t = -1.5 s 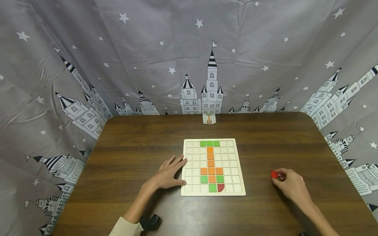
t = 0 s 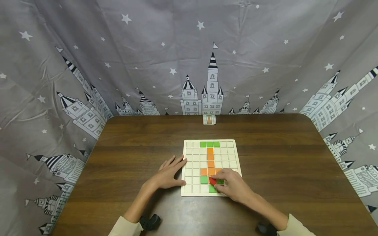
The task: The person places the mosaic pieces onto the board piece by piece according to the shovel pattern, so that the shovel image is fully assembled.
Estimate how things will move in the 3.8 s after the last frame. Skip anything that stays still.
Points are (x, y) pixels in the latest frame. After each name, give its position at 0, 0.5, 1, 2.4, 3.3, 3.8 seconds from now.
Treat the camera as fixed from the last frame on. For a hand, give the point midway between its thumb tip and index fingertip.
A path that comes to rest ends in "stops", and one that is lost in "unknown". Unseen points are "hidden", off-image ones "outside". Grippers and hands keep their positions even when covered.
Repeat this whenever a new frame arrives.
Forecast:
red quarter-circle mosaic piece: (213, 181) (207, 186) (205, 189) stops
right hand: (206, 181) (199, 187) (198, 189) stops

